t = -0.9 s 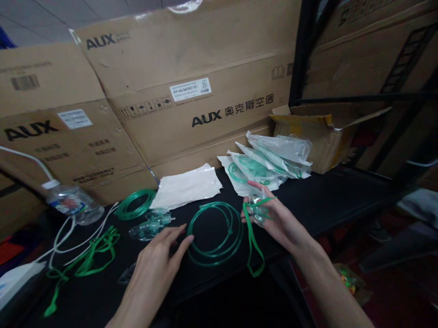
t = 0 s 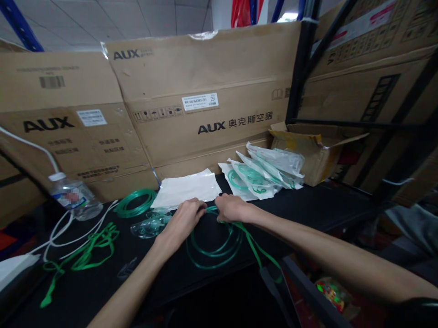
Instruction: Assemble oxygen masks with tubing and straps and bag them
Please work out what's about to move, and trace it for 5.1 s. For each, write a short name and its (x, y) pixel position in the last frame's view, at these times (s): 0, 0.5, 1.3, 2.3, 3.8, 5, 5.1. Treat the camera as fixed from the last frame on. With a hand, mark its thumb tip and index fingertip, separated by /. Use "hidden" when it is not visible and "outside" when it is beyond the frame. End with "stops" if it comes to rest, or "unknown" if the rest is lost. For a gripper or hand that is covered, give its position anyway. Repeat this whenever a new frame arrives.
clear oxygen mask with green strap: (236, 219) (246, 217) (267, 242) (245, 232) (245, 219) (233, 222) (232, 221)
coil of green tubing: (214, 237) (213, 233) (218, 238) (207, 245) (210, 245) stops
left hand: (205, 210)/(208, 210) (194, 214)/(195, 207) (207, 250)/(210, 250) (197, 222)/(199, 220) (221, 218)/(223, 218) stops
right hand: (210, 216)/(213, 213) (224, 212)/(228, 215) (242, 230)/(245, 235) (225, 226)/(230, 228) (237, 217)/(234, 219) (226, 216)/(229, 225) (225, 215)/(227, 224)

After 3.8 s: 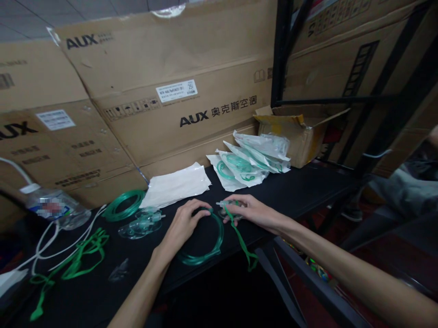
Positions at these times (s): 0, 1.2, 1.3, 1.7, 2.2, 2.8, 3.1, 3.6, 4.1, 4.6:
clear oxygen mask with green strap: (231, 209) (221, 212) (220, 212) (217, 211) (215, 211) (218, 206) (227, 209) (226, 225) (227, 222) (221, 216)
coil of green tubing: (201, 237) (201, 239) (201, 238) (201, 237) (202, 238) (198, 234) (200, 232) (188, 238) (187, 233) (195, 219)
left hand: (209, 210)/(212, 210) (208, 209)/(210, 208) (206, 208)/(209, 208) (203, 208)/(207, 209) (201, 209)/(205, 212) (200, 228)/(201, 212) (203, 264)/(204, 256) (204, 249)/(204, 255) (202, 243)/(203, 247) (206, 222)/(206, 228)
right hand: (222, 208)/(221, 210) (214, 207)/(217, 216) (212, 207)/(216, 215) (212, 213)/(210, 212) (208, 206)/(210, 216) (211, 201)/(211, 209) (217, 201)/(221, 211) (214, 209)/(225, 223) (207, 215)/(219, 216) (216, 196)/(212, 211)

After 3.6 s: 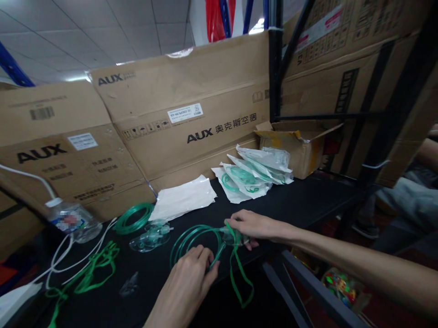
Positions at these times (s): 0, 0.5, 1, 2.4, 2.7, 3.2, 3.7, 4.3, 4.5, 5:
clear oxygen mask with green strap: (233, 237) (234, 234) (228, 227) (223, 202) (231, 220) (226, 228) (220, 221) (234, 215) (232, 217) (229, 224)
coil of green tubing: (197, 250) (196, 245) (204, 230) (201, 205) (204, 225) (210, 228) (217, 225) (224, 215) (222, 218) (217, 220)
left hand: (212, 261)/(212, 267) (211, 255)/(212, 260) (214, 233)/(214, 240) (199, 217)/(199, 222) (183, 207)/(190, 202) (208, 200)/(212, 197) (207, 195)/(212, 199) (212, 194)/(214, 196) (210, 200)/(213, 210) (209, 195)/(211, 194)
right hand: (221, 221)/(232, 234) (214, 226)/(227, 228) (223, 207)/(219, 223) (214, 188)/(211, 189) (220, 208)/(222, 210) (217, 214)/(215, 211) (219, 210)/(212, 206) (232, 201)/(230, 198) (230, 204)/(229, 202) (223, 213)/(222, 209)

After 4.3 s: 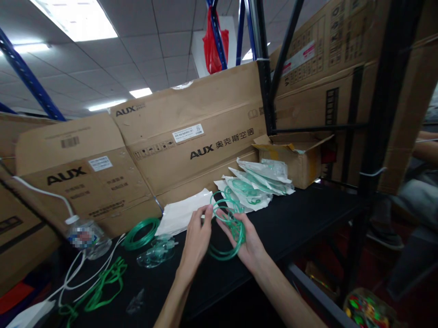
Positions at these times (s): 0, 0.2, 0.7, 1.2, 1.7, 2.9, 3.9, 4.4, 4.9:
clear oxygen mask with green strap: (234, 228) (232, 230) (230, 237) (226, 235) (237, 232) (226, 234) (252, 271) (238, 288) (232, 261)
coil of green tubing: (225, 228) (223, 231) (218, 233) (225, 238) (235, 244) (232, 251) (262, 290) (243, 302) (238, 286)
white and clear packaging pouch: (184, 212) (184, 212) (184, 212) (184, 212) (184, 212) (183, 210) (200, 240) (202, 237) (205, 232)
left hand: (213, 208)/(216, 209) (211, 214)/(215, 224) (210, 209)/(212, 207) (219, 226)/(225, 221) (201, 221)/(205, 221) (150, 215)/(152, 220) (209, 280)/(214, 267) (202, 259)/(206, 257) (215, 266)/(222, 247)
right hand: (231, 214)/(230, 211) (230, 217)/(230, 215) (224, 226)/(224, 222) (218, 224)/(217, 221) (227, 217)/(228, 216) (215, 234)/(212, 226) (246, 299)/(236, 290) (226, 308)/(213, 286) (217, 258)/(214, 255)

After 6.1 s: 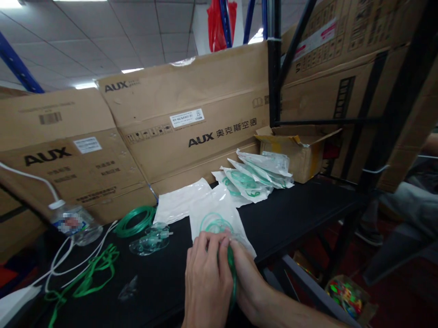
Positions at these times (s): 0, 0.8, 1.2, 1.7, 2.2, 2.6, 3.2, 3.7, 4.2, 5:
clear oxygen mask with green strap: (220, 233) (217, 223) (217, 218) (191, 213) (192, 208) (200, 199) (215, 188) (215, 189) stops
coil of green tubing: (219, 240) (210, 226) (208, 224) (181, 222) (183, 211) (194, 200) (214, 189) stops
white and clear packaging pouch: (219, 221) (221, 233) (218, 239) (189, 231) (191, 220) (202, 207) (219, 194) (217, 194) (221, 196) (221, 196)
clear strapless oxygen mask: (155, 239) (155, 239) (155, 239) (155, 239) (155, 239) (155, 239) (155, 239) (155, 239) (155, 239) (135, 241)
left hand: (222, 243)/(228, 243) (233, 258)/(240, 246) (184, 239)/(188, 233) (187, 223)/(185, 213) (186, 211)/(183, 200) (196, 197)/(197, 193) (217, 186)/(213, 182) (218, 191)/(216, 183) (233, 201)/(228, 189) (139, 249)/(141, 231)
right hand: (223, 229)/(214, 235) (220, 227)/(209, 235) (225, 222)/(216, 218) (244, 228)/(229, 226) (245, 214)/(236, 211) (241, 185)/(238, 187) (233, 213)/(233, 197) (236, 199)/(231, 186) (263, 166)/(261, 159) (158, 243)/(155, 234)

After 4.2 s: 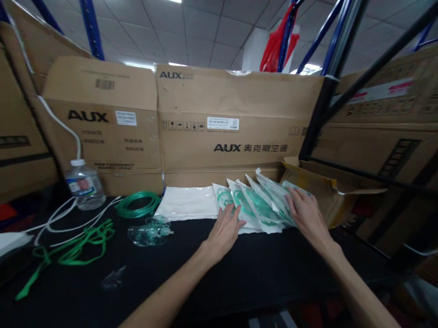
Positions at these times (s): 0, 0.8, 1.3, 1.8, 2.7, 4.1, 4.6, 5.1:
clear strapless oxygen mask: (153, 231) (147, 232) (149, 232) (161, 212) hidden (201, 250) (203, 263) (209, 279)
small metal nose clip: hidden hidden hidden hidden hidden hidden (138, 259) (189, 270)
left hand: (244, 224)/(241, 208) (138, 239)/(145, 220) (135, 238)/(141, 229) (142, 238)/(154, 219) (136, 240)/(142, 230) (124, 285)/(126, 265) (142, 274)/(146, 253) (189, 284)/(191, 262)
right hand: (288, 198)/(286, 189) (156, 239)/(156, 227) (158, 242)/(155, 232) (168, 211)/(171, 213) unknown

